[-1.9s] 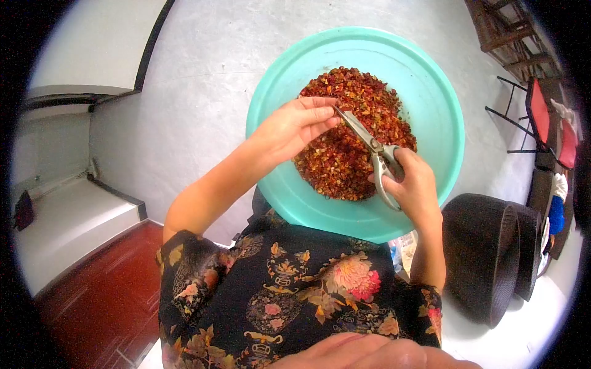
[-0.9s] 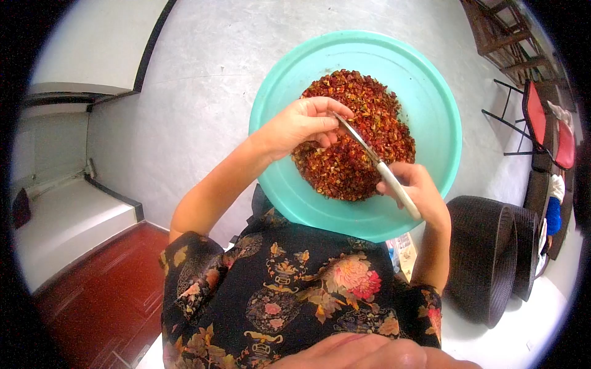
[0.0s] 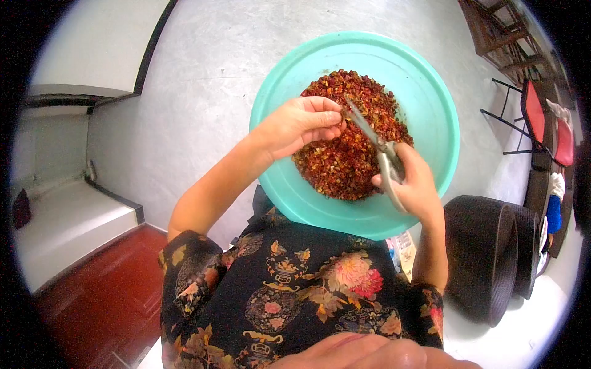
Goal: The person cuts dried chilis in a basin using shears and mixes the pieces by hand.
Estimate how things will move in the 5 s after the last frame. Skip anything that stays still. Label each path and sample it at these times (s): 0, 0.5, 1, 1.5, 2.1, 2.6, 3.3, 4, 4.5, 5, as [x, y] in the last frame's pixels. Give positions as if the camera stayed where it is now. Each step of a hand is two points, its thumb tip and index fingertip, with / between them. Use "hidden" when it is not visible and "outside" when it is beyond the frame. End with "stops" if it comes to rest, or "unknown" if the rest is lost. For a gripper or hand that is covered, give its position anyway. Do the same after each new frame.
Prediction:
metal kitchen shears: [382, 148] [374, 151] [397, 134] [412, 130] [413, 128] [423, 115] [411, 114] [410, 119] stops
left hand: [334, 113]/[339, 113] [339, 122]/[344, 120] [339, 120]/[343, 110] [348, 155]/[354, 149] [356, 165]/[376, 158] [355, 169]/[359, 161] [382, 181]/[385, 172] [345, 100]/[352, 93] [343, 111]/[346, 103] [350, 104]/[352, 97]
right hand: [373, 181]/[390, 163] [365, 184]/[389, 166] [381, 161]/[398, 156] [401, 154]/[402, 152] [404, 163]/[401, 148] [416, 142]/[406, 129] [400, 143]/[398, 135] [399, 146]/[398, 137] [393, 151]/[398, 142] [394, 149]/[398, 142]

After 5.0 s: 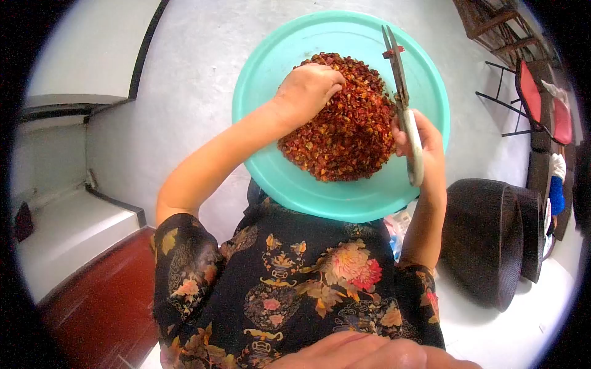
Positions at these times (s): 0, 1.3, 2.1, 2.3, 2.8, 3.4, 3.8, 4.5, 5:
metal kitchen shears: [404, 101] [401, 102] [392, 131] [387, 141] [373, 144] [377, 138] [368, 139] [367, 140] [366, 144]
pile of chopped dried chilis: [337, 117] [336, 116] [337, 131] stops
dried chili piece: hidden hidden [331, 115] [323, 99] [343, 112] [334, 108] [333, 113] stops
left hand: [340, 88]/[341, 81] [295, 133]/[285, 123] [322, 119]/[322, 116] [315, 100]/[318, 96] [335, 122]/[345, 117] [325, 108]/[329, 100] [328, 112]/[332, 105] [322, 108]/[326, 100] [324, 110]/[324, 106]
right hand: [388, 132]/[392, 124] [387, 131]/[392, 126] [381, 159]/[389, 150] [373, 177]/[386, 153] [367, 180]/[385, 159] [368, 175]/[386, 150] [359, 178]/[382, 150] [357, 178]/[383, 152] [360, 174]/[377, 161]

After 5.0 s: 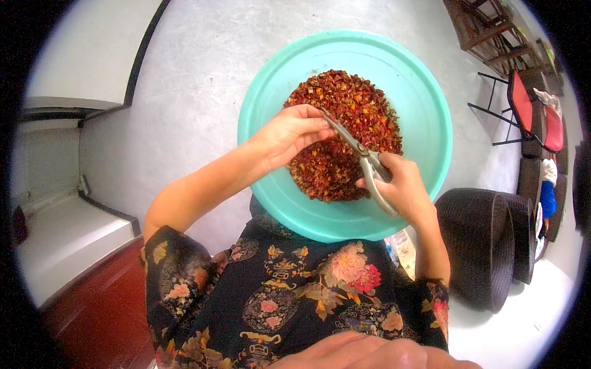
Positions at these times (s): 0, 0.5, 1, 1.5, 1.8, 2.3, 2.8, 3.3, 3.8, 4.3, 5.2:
metal kitchen shears: [364, 152] [380, 139] [402, 120] [394, 123] [396, 125] [377, 139] [368, 142] [372, 139] [365, 141] [372, 139] [362, 141]
dried chili piece: hidden hidden hidden hidden hidden [335, 104] [334, 113] [332, 110] [333, 115] [331, 109] [323, 109]
left hand: [325, 119]/[325, 116] [322, 112]/[328, 105] [323, 190]/[332, 192] [311, 199]/[314, 194] [325, 190]/[329, 185] [330, 104]/[331, 98] [332, 111]/[336, 110] [323, 109]/[328, 105] [329, 114]/[333, 111] [319, 104]/[331, 101] [320, 112]/[320, 108]
right hand: [359, 181]/[375, 169] [370, 165]/[387, 162] [390, 144]/[396, 147] [385, 148]/[395, 151] [385, 151]/[399, 156] [367, 176]/[387, 147] [370, 173]/[388, 158] [363, 175]/[387, 151] [365, 172]/[387, 161] [364, 175]/[389, 151] [373, 170]/[386, 162]

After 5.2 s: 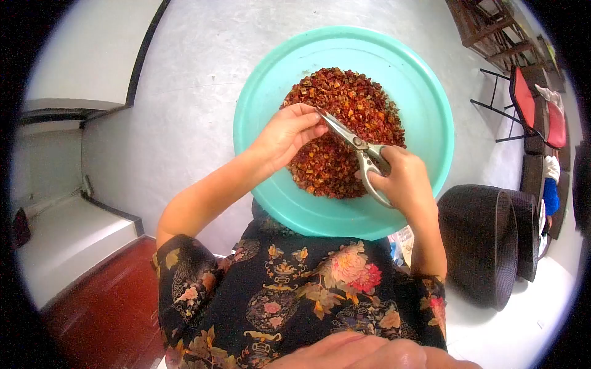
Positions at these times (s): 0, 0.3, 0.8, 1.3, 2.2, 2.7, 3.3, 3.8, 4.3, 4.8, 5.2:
metal kitchen shears: [359, 144] [361, 146] [396, 118] [398, 105] [393, 116] [369, 129] [365, 134] [364, 136] stops
handful of dried chili bits: hidden hidden hidden hidden [346, 105] [327, 110] [329, 113] [329, 115] [335, 121] [331, 113] [333, 111]
left hand: [317, 115]/[317, 111] [327, 119]/[328, 116] [333, 134]/[343, 126] [392, 166]/[396, 156] [351, 110]/[353, 112] [311, 79]/[341, 88] [306, 81]/[346, 97] [307, 79]/[347, 99] [309, 81]/[356, 103] [303, 78]/[351, 98] [301, 80]/[349, 97]
right hand: [370, 172]/[384, 165] [371, 171]/[382, 164] [382, 146]/[389, 144] [384, 132]/[390, 127] [380, 143]/[390, 143] [364, 162]/[390, 134] [373, 164]/[388, 153] [373, 165]/[387, 156] [370, 166]/[386, 154] [360, 168]/[385, 142] [373, 165]/[386, 154]

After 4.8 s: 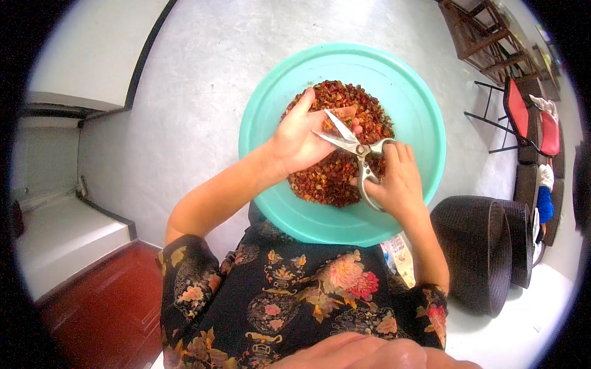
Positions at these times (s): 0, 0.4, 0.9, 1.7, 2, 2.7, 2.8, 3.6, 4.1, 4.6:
left hand: [309, 90]/[353, 112] [306, 92]/[351, 110] [304, 89]/[347, 99] [305, 86]/[350, 105] [302, 88]/[348, 107] [302, 89]/[349, 111] [302, 88]/[350, 109] [302, 87]/[346, 112] [302, 89]/[343, 104] [312, 102]/[339, 110]
right hand: [360, 179]/[384, 154] [372, 176]/[384, 166] [362, 174]/[392, 152] [375, 174]/[385, 169] [358, 178]/[384, 157] [374, 176]/[383, 171] [374, 177]/[384, 174] [373, 174]/[386, 163] [365, 174]/[386, 160] [372, 172]/[390, 158]

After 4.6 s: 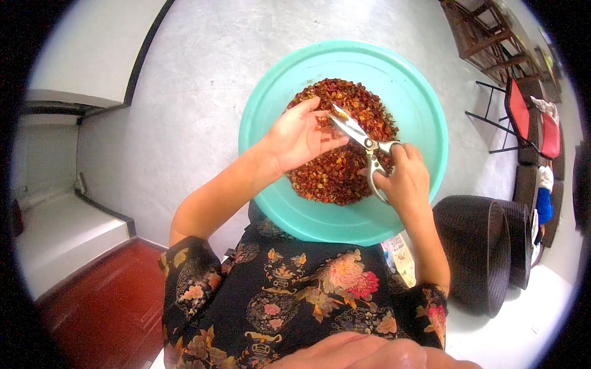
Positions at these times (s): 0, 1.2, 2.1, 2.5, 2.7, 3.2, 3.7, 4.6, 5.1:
metal kitchen shears: [369, 144] [370, 144] [369, 145] [369, 147] [372, 147] [365, 150] [372, 147] [387, 140] [395, 135]
left hand: [315, 99]/[342, 107] [311, 88]/[350, 104] [311, 89]/[350, 108] [308, 89]/[347, 106] [305, 85]/[346, 102] [308, 91]/[343, 109] [308, 88]/[344, 102] [315, 90]/[336, 95] [303, 140]/[293, 126]
right hand: [375, 171]/[393, 157] [365, 173]/[392, 150] [371, 172]/[392, 153] [378, 177]/[390, 165] [372, 175]/[390, 161] [379, 175]/[391, 161] [375, 173]/[393, 155] [376, 162]/[399, 160] [379, 157]/[400, 155]

